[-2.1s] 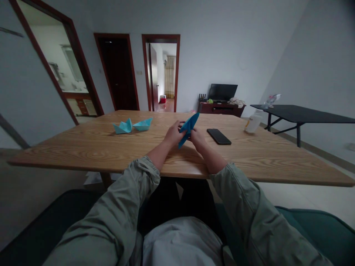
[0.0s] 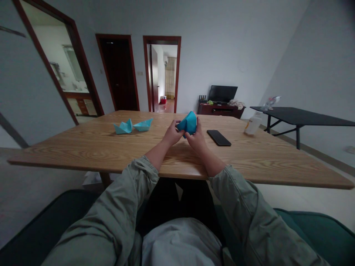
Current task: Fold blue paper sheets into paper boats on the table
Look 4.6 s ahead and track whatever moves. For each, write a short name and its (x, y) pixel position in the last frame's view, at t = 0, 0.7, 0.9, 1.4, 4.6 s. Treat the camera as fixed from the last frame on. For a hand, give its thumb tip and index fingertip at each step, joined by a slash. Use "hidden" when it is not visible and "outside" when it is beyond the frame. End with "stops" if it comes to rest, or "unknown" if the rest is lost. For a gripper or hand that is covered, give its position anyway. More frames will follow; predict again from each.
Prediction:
left hand: (184, 131)/(182, 123) (185, 130)/(183, 128) (183, 129)/(181, 128) (190, 132)/(192, 129) (184, 128)/(182, 124)
right hand: (185, 133)/(196, 117) (191, 131)/(195, 119) (187, 131)/(195, 118) (192, 128)/(191, 126) (200, 125)/(199, 126)

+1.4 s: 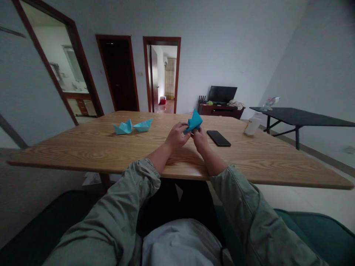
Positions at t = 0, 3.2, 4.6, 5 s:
folded blue paper: (194, 123) (185, 126) (192, 120) (190, 120)
left hand: (190, 133)/(192, 130) (184, 129)/(182, 124) (189, 127)/(190, 121) (190, 129)/(190, 126)
right hand: (192, 128)/(191, 126) (200, 126)/(199, 126) (192, 125)/(191, 121) (191, 125)/(188, 127)

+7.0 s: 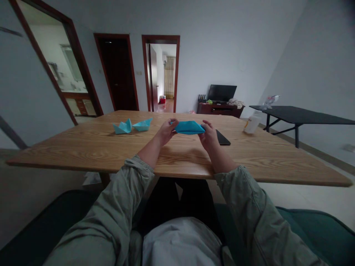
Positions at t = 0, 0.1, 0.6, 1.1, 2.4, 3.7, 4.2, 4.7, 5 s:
folded blue paper: (189, 128) (191, 130) (187, 128) (187, 129) (191, 122) (184, 134) (186, 136) (186, 130) (185, 134)

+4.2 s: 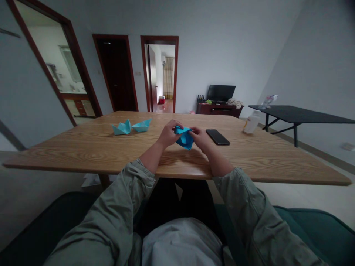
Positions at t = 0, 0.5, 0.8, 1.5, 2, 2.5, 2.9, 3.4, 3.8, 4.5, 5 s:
folded blue paper: (185, 137) (185, 131) (184, 135) (184, 136) (184, 134) (184, 138) (188, 132) (187, 130) (187, 132) (183, 127) (186, 128)
left hand: (183, 132)/(184, 129) (184, 127)/(183, 119) (186, 135)/(187, 127) (185, 130)/(184, 122) (186, 131)/(184, 128) (187, 129)/(185, 128) (188, 135)/(183, 124) (188, 131)/(186, 126) (179, 127)/(177, 122) (184, 128)/(186, 123) (182, 126)/(183, 122)
right hand: (188, 132)/(187, 131) (192, 127)/(192, 125) (189, 130)/(189, 126) (187, 131)/(186, 127) (186, 131)/(184, 131) (187, 130)/(186, 132) (193, 128)/(198, 123) (181, 137)/(187, 122) (189, 133)/(190, 128) (186, 131)/(190, 121) (188, 130)/(186, 128)

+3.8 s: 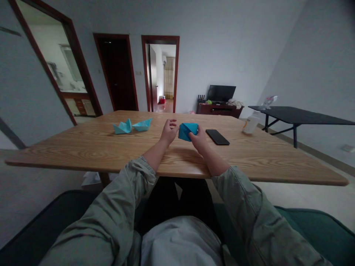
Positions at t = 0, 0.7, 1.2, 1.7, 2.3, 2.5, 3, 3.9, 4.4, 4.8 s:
folded blue paper: (187, 132) (183, 127) (186, 128) (182, 127) (187, 132) (187, 133) (181, 131) (182, 132) stops
left hand: (179, 127)/(177, 121) (185, 128)/(186, 123) (182, 126)/(184, 121) (181, 127)/(181, 120) (189, 134)/(190, 124) (189, 136)/(190, 125) (176, 131)/(181, 123) (183, 131)/(184, 126) (188, 133)/(188, 128) (185, 138)/(187, 128)
right hand: (190, 133)/(191, 128) (187, 130)/(190, 120) (188, 129)/(186, 128) (188, 135)/(186, 122) (183, 135)/(179, 130) (184, 137)/(182, 126) (190, 133)/(185, 127) (187, 130)/(187, 125) (182, 139)/(182, 124) (182, 140)/(183, 125)

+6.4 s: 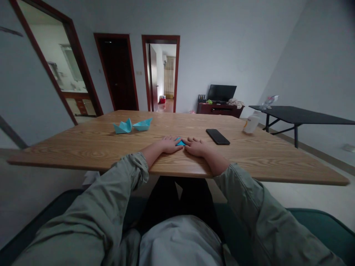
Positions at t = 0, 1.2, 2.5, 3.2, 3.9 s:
folded blue paper: (180, 143) (184, 136) (183, 136) (182, 132) (181, 133)
left hand: (183, 147)/(181, 139) (183, 137)/(177, 137) (180, 135)/(182, 128) (179, 134)/(180, 122) (178, 134)/(181, 124)
right hand: (184, 146)/(181, 139) (185, 134)/(185, 135) (185, 136)/(183, 128) (189, 134)/(185, 125) (187, 133)/(184, 126)

